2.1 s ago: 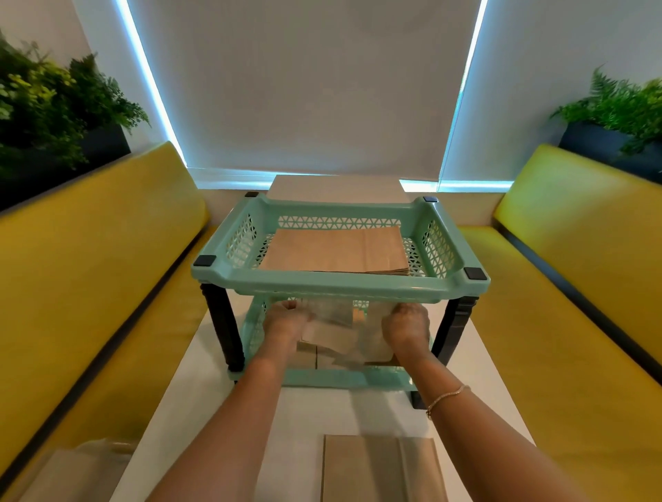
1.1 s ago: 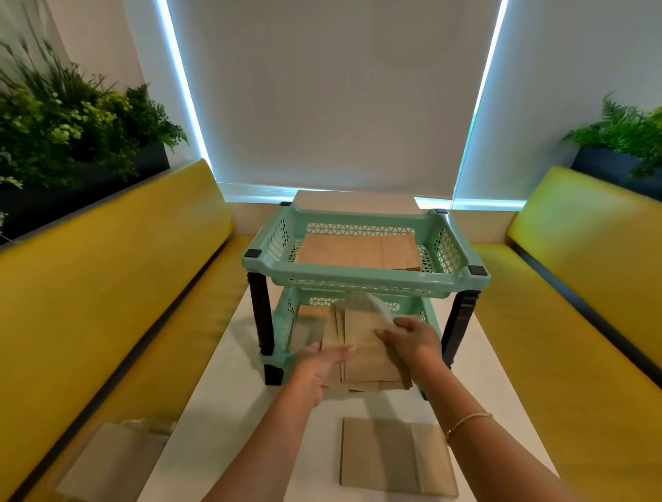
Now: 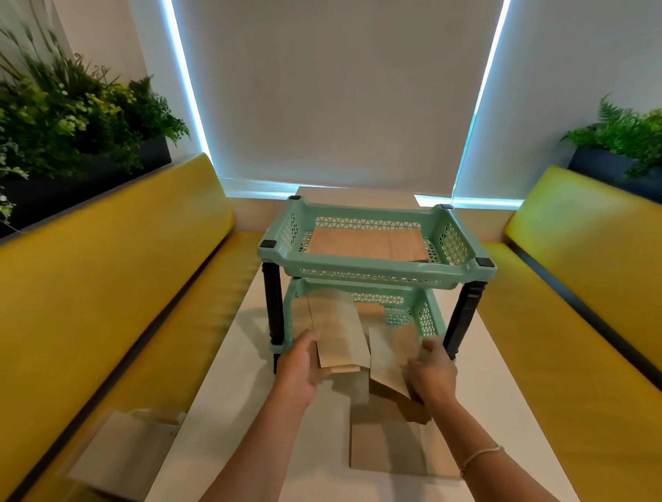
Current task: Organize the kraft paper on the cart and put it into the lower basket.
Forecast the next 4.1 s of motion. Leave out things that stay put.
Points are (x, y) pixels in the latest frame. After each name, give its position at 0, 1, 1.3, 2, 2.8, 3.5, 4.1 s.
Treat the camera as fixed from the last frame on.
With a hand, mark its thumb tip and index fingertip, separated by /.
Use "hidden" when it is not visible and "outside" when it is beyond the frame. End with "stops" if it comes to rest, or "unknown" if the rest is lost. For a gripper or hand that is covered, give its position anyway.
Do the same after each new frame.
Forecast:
stack of kraft paper bags: (388, 358) (397, 338) (400, 328) (397, 328) (380, 329) (371, 346) (389, 326)
left hand: (323, 332)/(321, 331) (370, 334)/(356, 324) (369, 329)/(353, 329) (364, 325)/(344, 308) (365, 325)/(353, 316) (375, 374)/(357, 344) (341, 339)/(321, 327)
right hand: (410, 361)/(421, 340) (401, 322)/(415, 312) (412, 317)/(434, 291) (413, 316)/(419, 303) (396, 312)/(414, 302) (373, 366)/(380, 347) (393, 326)/(400, 314)

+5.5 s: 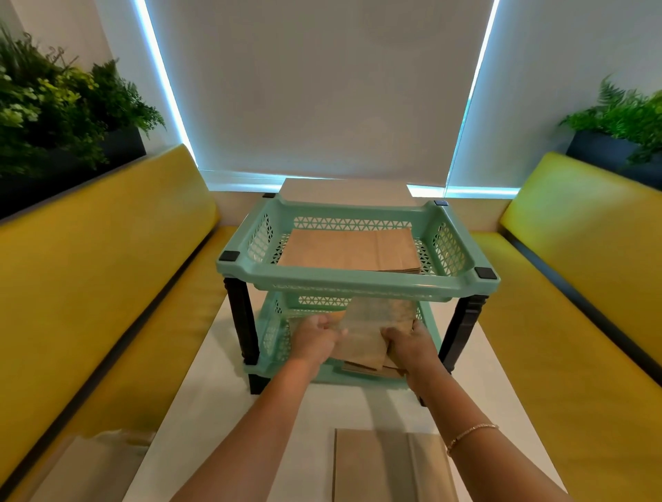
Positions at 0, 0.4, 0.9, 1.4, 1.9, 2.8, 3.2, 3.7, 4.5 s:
stack of kraft paper bags: (370, 333) (382, 333) (386, 337) (364, 331) (356, 326) (349, 326) (344, 327) (333, 327) (317, 332)
left hand: (348, 331)/(336, 318) (337, 325)/(324, 312) (325, 329)/(316, 315) (349, 320)/(342, 322) (341, 321)/(340, 308) (330, 342)/(328, 320) (324, 334)/(322, 318) (304, 331)/(302, 333) (291, 335)/(289, 333)
right hand: (382, 328)/(391, 319) (385, 327)/(399, 313) (393, 327)/(407, 311) (395, 303)/(397, 300) (382, 326)/(373, 313) (368, 340)/(366, 336) (362, 338)/(360, 331) (358, 333)/(354, 337) (337, 333)/(340, 328)

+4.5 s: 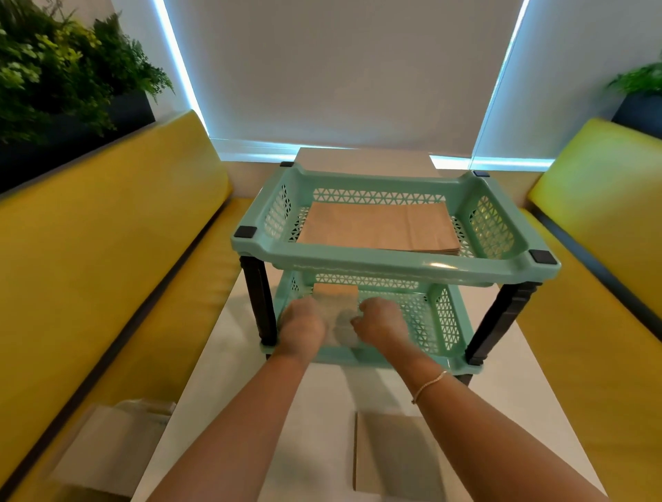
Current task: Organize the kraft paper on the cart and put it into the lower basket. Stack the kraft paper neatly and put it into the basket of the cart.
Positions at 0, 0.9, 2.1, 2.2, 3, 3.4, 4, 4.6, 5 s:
stack of kraft paper bags: (405, 455) (420, 458) (384, 351) (387, 329) (395, 314) stops
left hand: (310, 316)/(307, 314) (348, 421)/(339, 402) (382, 391)/(361, 374) (375, 364)/(366, 351) (380, 325)/(373, 325) (373, 312)/(371, 314) (279, 373)/(286, 355) outside outside
right hand: (358, 315)/(362, 310) (434, 484)/(437, 433) (376, 387)/(392, 369) (375, 355)/(393, 346) (411, 327)/(408, 326) (412, 321)/(411, 321) (322, 329)/(327, 321) (41, 486)/(54, 465) (56, 482)/(63, 465)

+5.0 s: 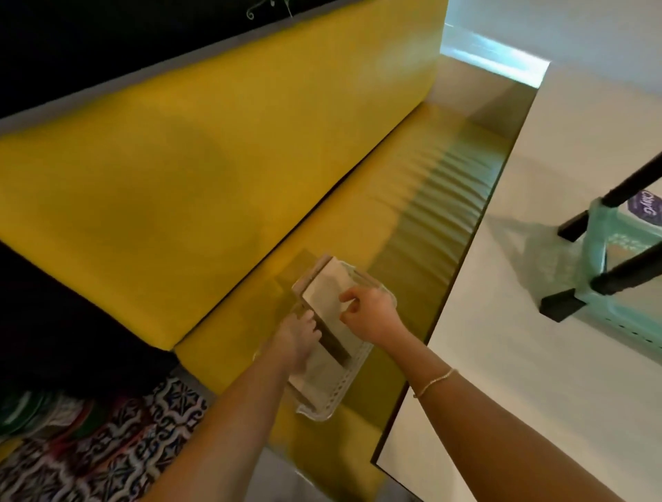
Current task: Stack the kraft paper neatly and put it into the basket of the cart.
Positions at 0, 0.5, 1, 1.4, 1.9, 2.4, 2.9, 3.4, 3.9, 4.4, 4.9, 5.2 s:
thick pile of kraft paper bags: (316, 379) (319, 375) (323, 379) (314, 378) (376, 321) outside outside outside outside stops
left hand: (310, 358)/(314, 328) (314, 362)/(309, 320) (315, 361)/(316, 332) (304, 357)/(303, 344) (344, 310)/(337, 275) (657, 409)/(606, 348) (649, 411)/(602, 356) (635, 407)/(587, 363) outside/(601, 341) outside outside outside
right hand: (343, 308)/(339, 295) (361, 312)/(354, 299) (367, 315)/(362, 300) (373, 313)/(365, 302) (390, 356)/(424, 275) outside outside outside outside outside outside outside

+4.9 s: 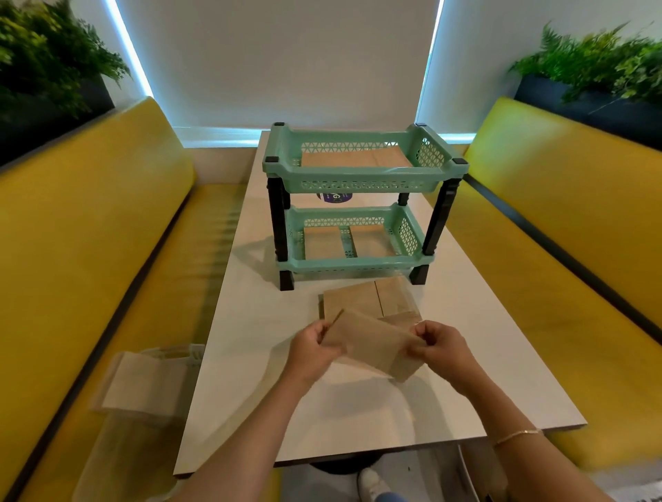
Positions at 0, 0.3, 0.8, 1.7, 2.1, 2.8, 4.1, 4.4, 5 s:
thin bundle of kraft paper bags: (373, 343) (367, 345) (376, 332) (359, 257) (331, 230) (323, 238) stops
thin bundle of kraft paper bags: hidden hidden hidden hidden hidden hidden (363, 296) (361, 299) (376, 336)
left hand: (350, 346)/(344, 327) (374, 334)/(361, 313) (356, 334)/(356, 316) (348, 275)/(342, 265) (324, 236)/(320, 237) (318, 251)/(312, 251) (357, 317)/(345, 304) (363, 310)/(306, 282) (365, 344)/(333, 325)
right hand: (406, 351)/(405, 344) (382, 350)/(378, 340) (402, 341)/(416, 331) (375, 275)/(377, 264) (348, 236)/(344, 235) (341, 246)/(340, 246) (386, 290)/(389, 267) (406, 296)/(394, 294) (404, 338)/(404, 325)

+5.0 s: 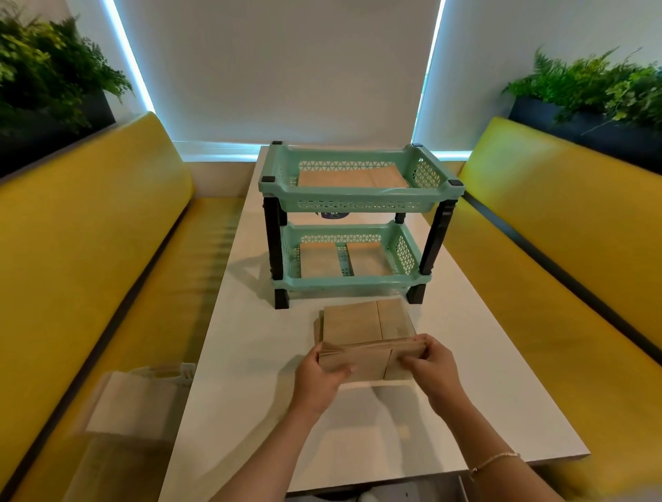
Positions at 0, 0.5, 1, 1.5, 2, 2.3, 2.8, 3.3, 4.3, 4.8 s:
thin bundle of kraft paper bags: (372, 359) (366, 353) (378, 344) (373, 376) (372, 342) (362, 285) (368, 243) (368, 249) (371, 255) (371, 255)
left hand: (361, 368)/(328, 346) (354, 359)/(348, 343) (361, 379)/(356, 356) (345, 374)/(343, 357) (338, 344)/(347, 330) (348, 305)/(343, 293) (363, 255)/(361, 257) (364, 267)/(361, 268) (350, 316)/(343, 305) (355, 337)/(340, 326)
right hand: (401, 361)/(400, 348) (398, 354)/(391, 352) (376, 366)/(379, 356) (401, 388)/(395, 375) (396, 336)/(399, 328) (376, 306)/(379, 294) (379, 248)/(386, 237) (381, 265)/(384, 253) (396, 299)/(403, 283) (390, 322)/(397, 299)

